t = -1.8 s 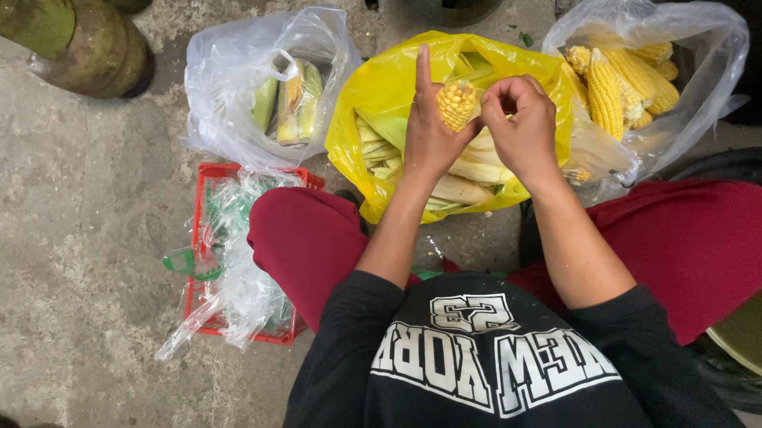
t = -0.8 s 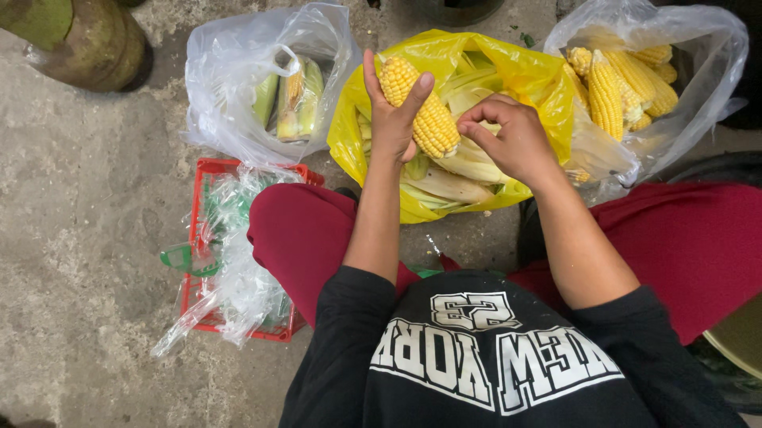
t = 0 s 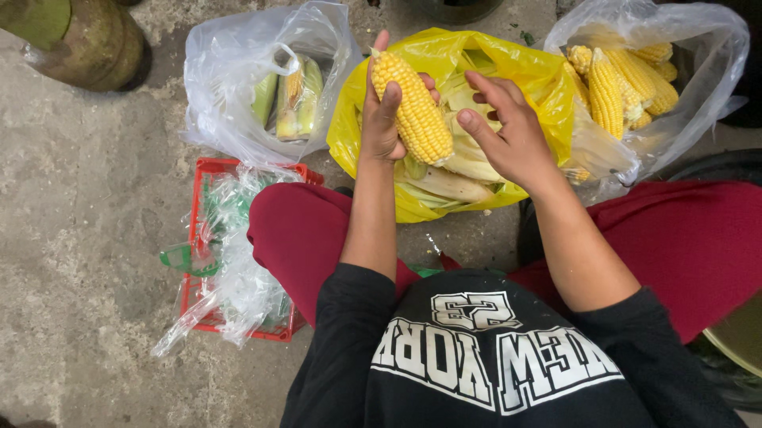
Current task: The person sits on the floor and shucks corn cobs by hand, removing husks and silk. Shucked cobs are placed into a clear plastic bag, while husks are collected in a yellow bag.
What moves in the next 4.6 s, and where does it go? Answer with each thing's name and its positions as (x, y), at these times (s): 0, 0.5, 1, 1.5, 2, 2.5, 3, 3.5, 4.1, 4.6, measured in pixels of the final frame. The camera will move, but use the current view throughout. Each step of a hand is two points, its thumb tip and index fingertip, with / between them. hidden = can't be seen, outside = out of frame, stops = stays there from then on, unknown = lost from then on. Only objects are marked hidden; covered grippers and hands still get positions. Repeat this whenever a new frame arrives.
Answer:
shucked yellow corn cob: (412, 108) (394, 114) (397, 110) (417, 111) (444, 77) (388, 73) (384, 69) (388, 71) (422, 78) (435, 83)
left hand: (391, 88)/(383, 37) (337, 88)/(391, 37) (353, 74)/(405, 59) (374, 68)/(435, 67) (434, 84)/(428, 56) (355, 80)/(384, 61) (359, 78)/(364, 50) (371, 84)/(360, 49) (451, 86)/(402, 46) (467, 93)/(422, 48)
right hand: (463, 118)/(467, 87) (480, 107)/(476, 103) (472, 115)/(475, 86) (454, 113)/(433, 110) (467, 88)/(468, 84) (437, 128)/(438, 132) (447, 124)/(448, 95) (458, 120)/(459, 107) (472, 113)/(490, 75) (473, 113)/(476, 82)

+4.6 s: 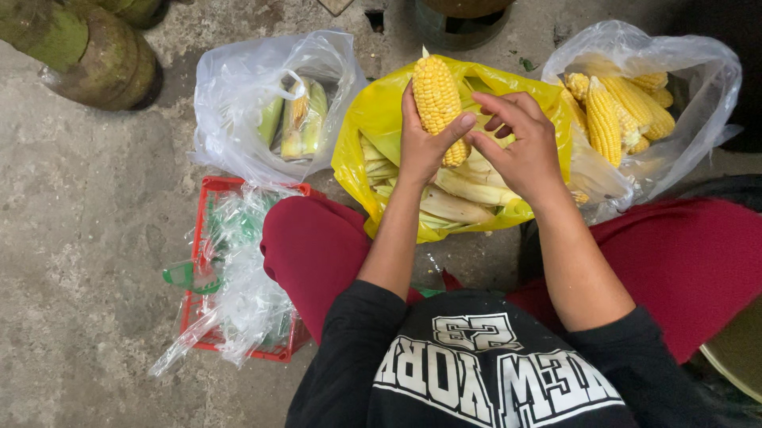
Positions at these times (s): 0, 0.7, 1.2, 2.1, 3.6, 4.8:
shucked yellow corn cob: (439, 108) (458, 111) (476, 121) (452, 114) (438, 113) (669, 107)
left hand: (470, 119)/(427, 75) (483, 130)/(452, 78) (491, 141)/(475, 84) (463, 134)/(439, 81) (458, 131)/(416, 90) (431, 88)/(424, 74)
right hand: (476, 138)/(479, 109) (497, 110)/(497, 93) (509, 104)/(512, 101) (464, 135)/(467, 111) (497, 118)/(504, 88) (668, 104)/(648, 118)

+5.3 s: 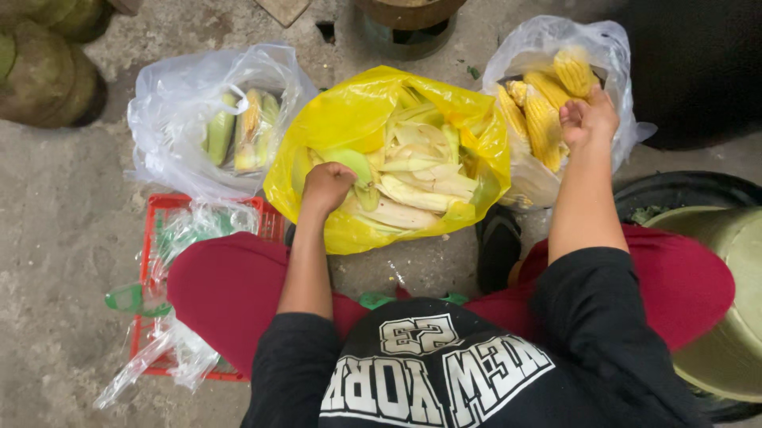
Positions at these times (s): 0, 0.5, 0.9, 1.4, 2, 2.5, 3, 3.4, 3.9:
shucked yellow corn cob: (575, 73) (531, 70) stops
long ear of corn: (346, 165) (354, 161) (341, 160) (342, 150) (333, 137) (381, 158) (413, 181) (414, 163) (408, 179)
clear plastic bag of shucked cobs: (560, 109) (548, 126) (539, 124) (532, 133) stops
left hand: (351, 173)/(351, 176) (345, 136)/(331, 137) (311, 111)/(274, 82) (360, 179)/(366, 146) (318, 129)/(268, 102) (374, 137)/(340, 99) (409, 142)/(412, 139) (403, 137)/(415, 125) (398, 137)/(416, 139)
right hand: (598, 86)/(599, 87) (558, 104)/(567, 100) (558, 126)/(568, 121) (386, 176)/(384, 168) (405, 170)/(396, 169) (410, 129)/(406, 116) (431, 122)/(435, 135) (442, 114)/(439, 134) (432, 120)/(420, 134)

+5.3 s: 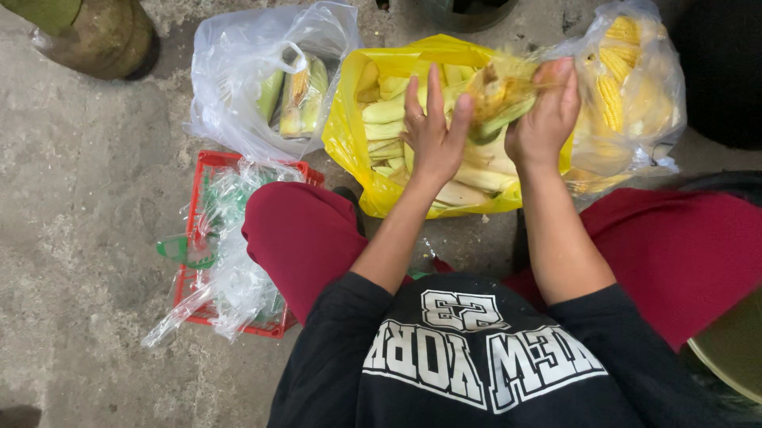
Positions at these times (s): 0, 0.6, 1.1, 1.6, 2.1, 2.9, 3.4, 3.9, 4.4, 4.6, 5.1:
long ear of corn: (500, 95) (437, 105) (380, 54) (346, 45) (355, 34) (433, 60) (401, 47) (457, 83) (363, 65) (329, 59) (403, 95)
green corn husk: hidden hidden (423, 114) (430, 120) (424, 87) (451, 141) (439, 142) (465, 170) (465, 137) (487, 130) (472, 136)
left hand: (474, 105)/(434, 72) (440, 65)/(425, 39) outside outside outside outside outside (528, 118)/(527, 109) outside outside outside
right hand: (571, 69)/(544, 78) (444, 126)/(450, 134) (446, 152)/(463, 162) (468, 163)/(488, 174) (491, 129)/(506, 134) (426, 79)/(440, 38) (419, 110)/(429, 40) (506, 64)/(492, 65) (430, 156)/(424, 144) (428, 144)/(439, 94) (472, 67)/(453, 51)

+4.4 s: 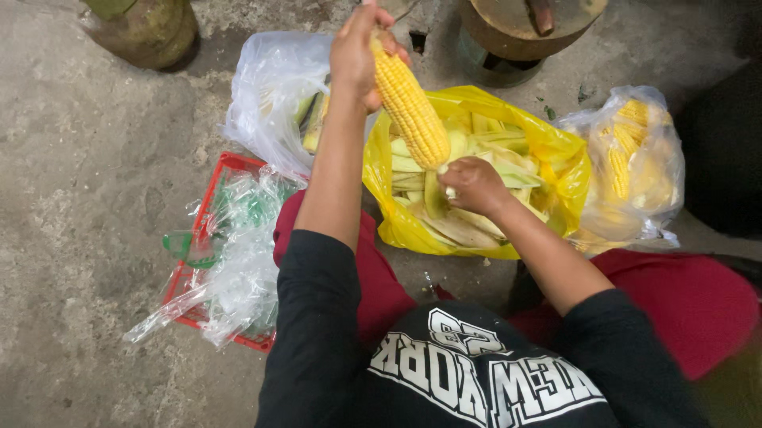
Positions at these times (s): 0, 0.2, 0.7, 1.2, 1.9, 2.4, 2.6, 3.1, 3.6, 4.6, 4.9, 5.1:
long ear of corn: (410, 105) (381, 95) (444, 138) (477, 150) (473, 158) (475, 164) (482, 145) (468, 164) (580, 141) (550, 148) (502, 140) (491, 173)
green corn husk: (494, 184) (515, 181) (520, 187) stops
left hand: (367, 4)/(381, 21) outside/(345, 4) (420, 29)/(443, 43) (450, 88)/(460, 96) (484, 122)/(467, 104) (458, 77)/(470, 90) (455, 91)/(459, 96) (467, 103)/(461, 88) (474, 95)/(476, 68) (495, 120)/(475, 88) (507, 121)/(469, 87) (441, 74)/(419, 57)
right hand: (449, 194)/(446, 183) (449, 183)/(465, 139) (511, 124)/(492, 106) (468, 193)/(492, 162) (462, 200)/(484, 170) (468, 206)/(470, 178) (476, 189)/(508, 149) (461, 209)/(474, 185) (569, 192)/(594, 166) (547, 198)/(574, 165) (486, 188)/(522, 151) (493, 223)/(512, 179)

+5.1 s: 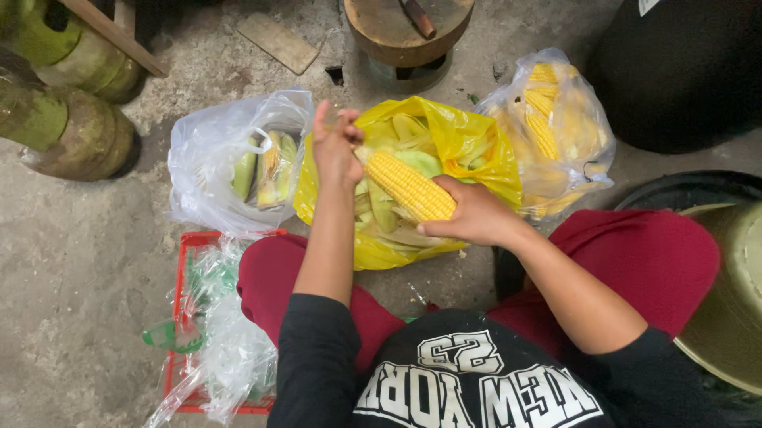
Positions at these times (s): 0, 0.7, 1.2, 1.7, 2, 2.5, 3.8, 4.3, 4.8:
shucked yellow corn cob: (543, 76) (543, 76) (543, 76) (543, 76) (543, 76) (543, 76) (612, 21) (556, 81) (585, 63)
long ear of corn: (408, 187) (440, 137) (533, 107) (613, 114) (613, 114) hidden hidden hidden hidden
clear plastic bag of shucked cobs: (550, 133) (550, 133) (551, 149) (572, 98) (573, 101) (587, 108) (564, 62) (546, 80) (573, 78)
left hand: (339, 108)/(318, 97) (432, 111)/(424, 99) (533, 78)/(544, 92) (596, 104)/(594, 91) (590, 48)/outside (590, 56)/(584, 53) outside outside (483, 7)/outside
right hand: (424, 232)/(432, 184) (604, 109)/(616, 95) (578, 140)/(593, 135) (667, 101)/(660, 102) (654, 143)/(652, 146) (612, 32)/(613, 34) (596, 46)/(599, 13) (552, 124)/(566, 83) (578, 122)/(569, 83)

